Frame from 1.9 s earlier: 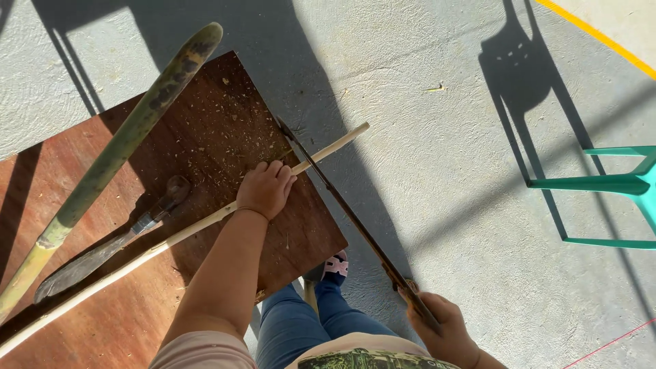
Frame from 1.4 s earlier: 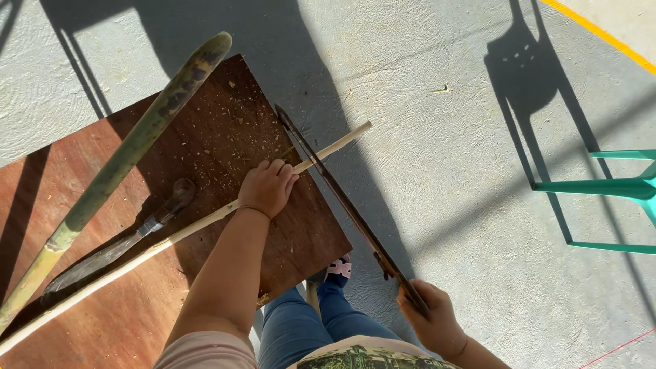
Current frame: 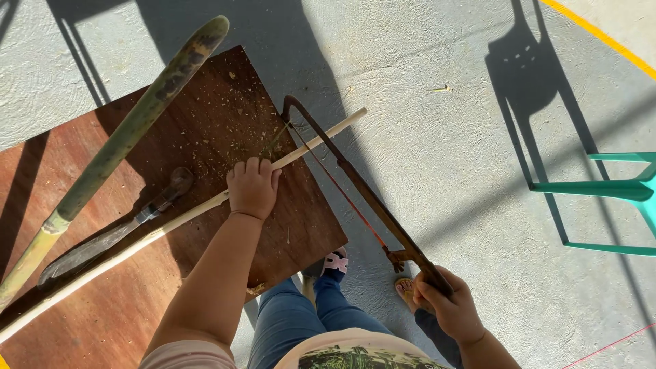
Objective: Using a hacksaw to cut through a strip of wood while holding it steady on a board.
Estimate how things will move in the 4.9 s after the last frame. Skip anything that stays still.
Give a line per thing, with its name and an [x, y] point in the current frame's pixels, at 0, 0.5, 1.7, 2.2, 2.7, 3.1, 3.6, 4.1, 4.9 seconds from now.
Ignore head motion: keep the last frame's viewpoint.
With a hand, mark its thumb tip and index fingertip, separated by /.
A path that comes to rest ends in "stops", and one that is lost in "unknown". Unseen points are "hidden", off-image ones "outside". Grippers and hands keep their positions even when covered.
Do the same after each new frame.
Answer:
hacksaw: [369, 196] [367, 197] [347, 182] [350, 179] [358, 188] [369, 206] [352, 180] [327, 139] [384, 220]
long pale wood strip: [184, 217] [182, 220] [190, 211] [190, 210] [191, 208] [189, 208] [192, 203] [192, 204] [186, 204]
left hand: [279, 170]/[267, 166] [272, 171]/[259, 167] [301, 148]/[288, 157] [302, 149]/[288, 157] [302, 147]/[285, 154] stops
right hand: [421, 283]/[416, 282] [421, 287]/[417, 287] [387, 265]/[387, 267] [392, 262]/[395, 266] [404, 279]/[405, 280] [415, 293]/[415, 294] [396, 270]/[396, 271] [371, 223]/[372, 226] [430, 309]/[432, 315]

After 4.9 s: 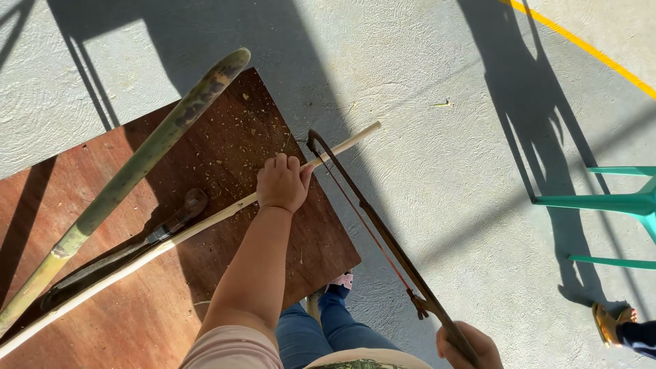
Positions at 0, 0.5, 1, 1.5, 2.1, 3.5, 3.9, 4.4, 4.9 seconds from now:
hacksaw: [393, 244] [366, 210] [360, 195] [347, 184] [344, 175] [392, 244] [354, 197] [344, 200] [334, 175]
long pale wood strip: [191, 232] [194, 233] [196, 232] [194, 229] [197, 228] [191, 231] [194, 228] [196, 237] [203, 220]
right hand: [443, 337]/[445, 344] [415, 304]/[415, 306] [411, 294]/[411, 297] [389, 278]/[392, 282] [390, 267]/[393, 272] [433, 343]/[440, 343] [394, 297]/[401, 296] [384, 293]/[392, 293] [375, 276]/[384, 277]

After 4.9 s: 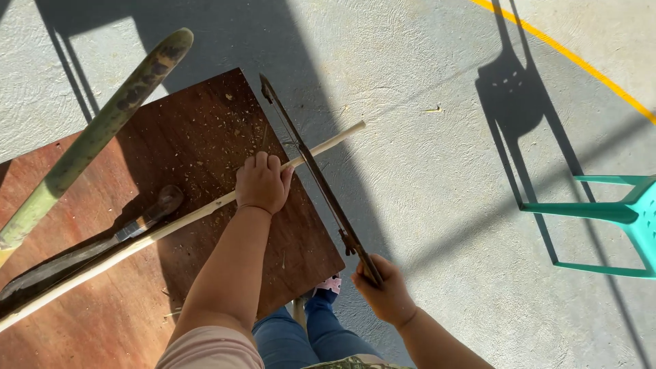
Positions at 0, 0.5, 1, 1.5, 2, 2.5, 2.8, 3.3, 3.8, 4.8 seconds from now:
hacksaw: [319, 178] [331, 190] [337, 205] [365, 234] [366, 246] [329, 181] [328, 184] [346, 207] [357, 217] [361, 238]
long pale wood strip: [183, 221] [179, 229] [178, 225] [177, 222] [179, 222] [178, 214] stops
right hand: [357, 280]/[366, 282] [365, 286]/[373, 285] [375, 302]/[381, 300] [406, 338]/[413, 339] [418, 344]/[410, 341] [366, 280]/[373, 278] [364, 278]/[371, 277] [384, 307]/[390, 306] [399, 321]/[404, 319] [405, 332]/[410, 329]

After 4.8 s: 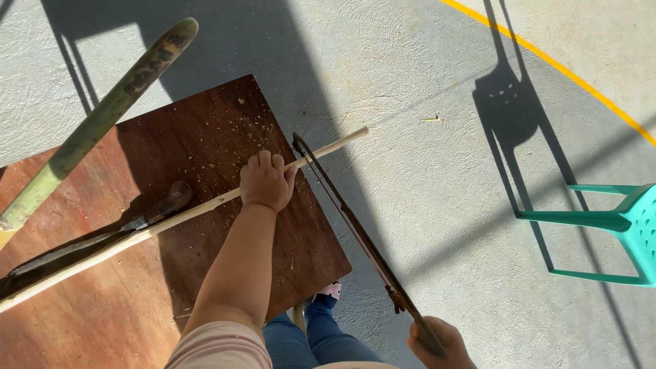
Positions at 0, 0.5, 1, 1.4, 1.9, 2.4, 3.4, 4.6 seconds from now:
hacksaw: [366, 240] [367, 243] [361, 249] [312, 199] [358, 201] [342, 205] [352, 215] [363, 234]
long pale wood strip: [184, 216] [171, 250] [170, 259] [167, 256] [165, 256] [177, 252] [186, 242] [179, 233]
left hand: [292, 164]/[274, 165] [281, 177]/[267, 179] [273, 180]/[248, 156] [269, 181]/[247, 155] [282, 183]/[280, 168] [288, 173]/[286, 163] [289, 168]/[273, 179] [292, 167]/[272, 177]
right hand: [410, 333]/[415, 330] [414, 340]/[420, 338] [409, 342]/[414, 339] [358, 289]/[363, 285] [398, 308]/[402, 304] [384, 301]/[388, 297] [396, 308]/[401, 307] [401, 325]/[406, 327]

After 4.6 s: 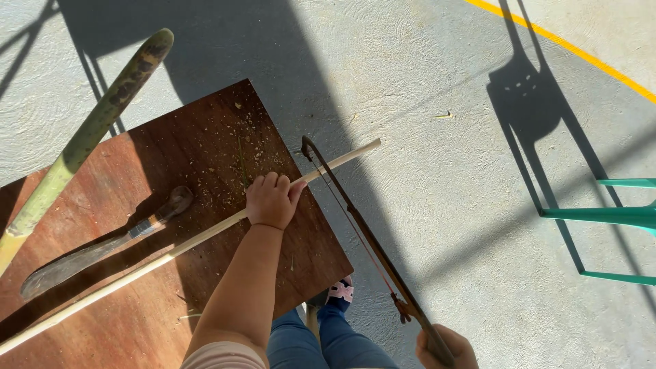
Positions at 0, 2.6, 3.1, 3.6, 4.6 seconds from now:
hacksaw: [374, 244] [431, 248] [430, 208] [374, 234] [433, 215]
long pale wood strip: [192, 243] hidden hidden [238, 311] [284, 257]
right hand: [414, 340]/[419, 343] [471, 338]/[470, 331] [463, 311]/[464, 303] [416, 324]/[417, 312] [437, 329]/[440, 320]

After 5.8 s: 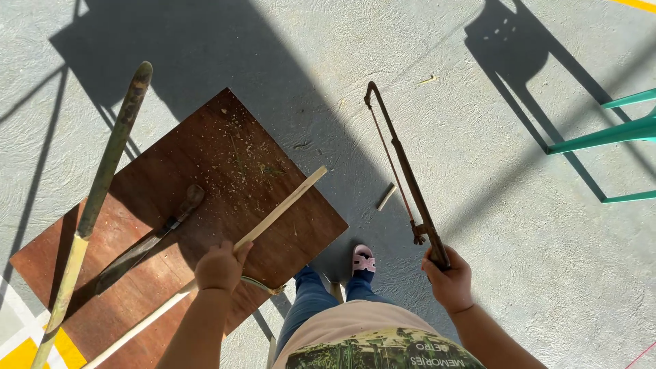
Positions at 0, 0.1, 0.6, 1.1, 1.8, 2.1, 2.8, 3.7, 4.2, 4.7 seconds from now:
hacksaw: [407, 170] [397, 175] [350, 188] [342, 187] [346, 210] [350, 210] [353, 203] [365, 221] [362, 216] [367, 219]
long pale wood strip: [210, 268] [198, 275] [190, 268] [211, 261] [223, 254] [220, 258] [212, 265] [224, 254] stops
left hand: [248, 244]/[229, 253] [255, 240]/[236, 245] [231, 233]/[208, 242] [299, 192]/[290, 188] [317, 184]/[300, 188] stops
right hand: [424, 261]/[425, 256] [419, 262]/[420, 255] [393, 270]/[393, 261] [385, 266]/[384, 257] [394, 283]/[394, 272] [396, 282]/[396, 271] [400, 280]/[400, 272] [412, 300]/[412, 294] [409, 295]/[409, 289] [418, 295]/[418, 290]

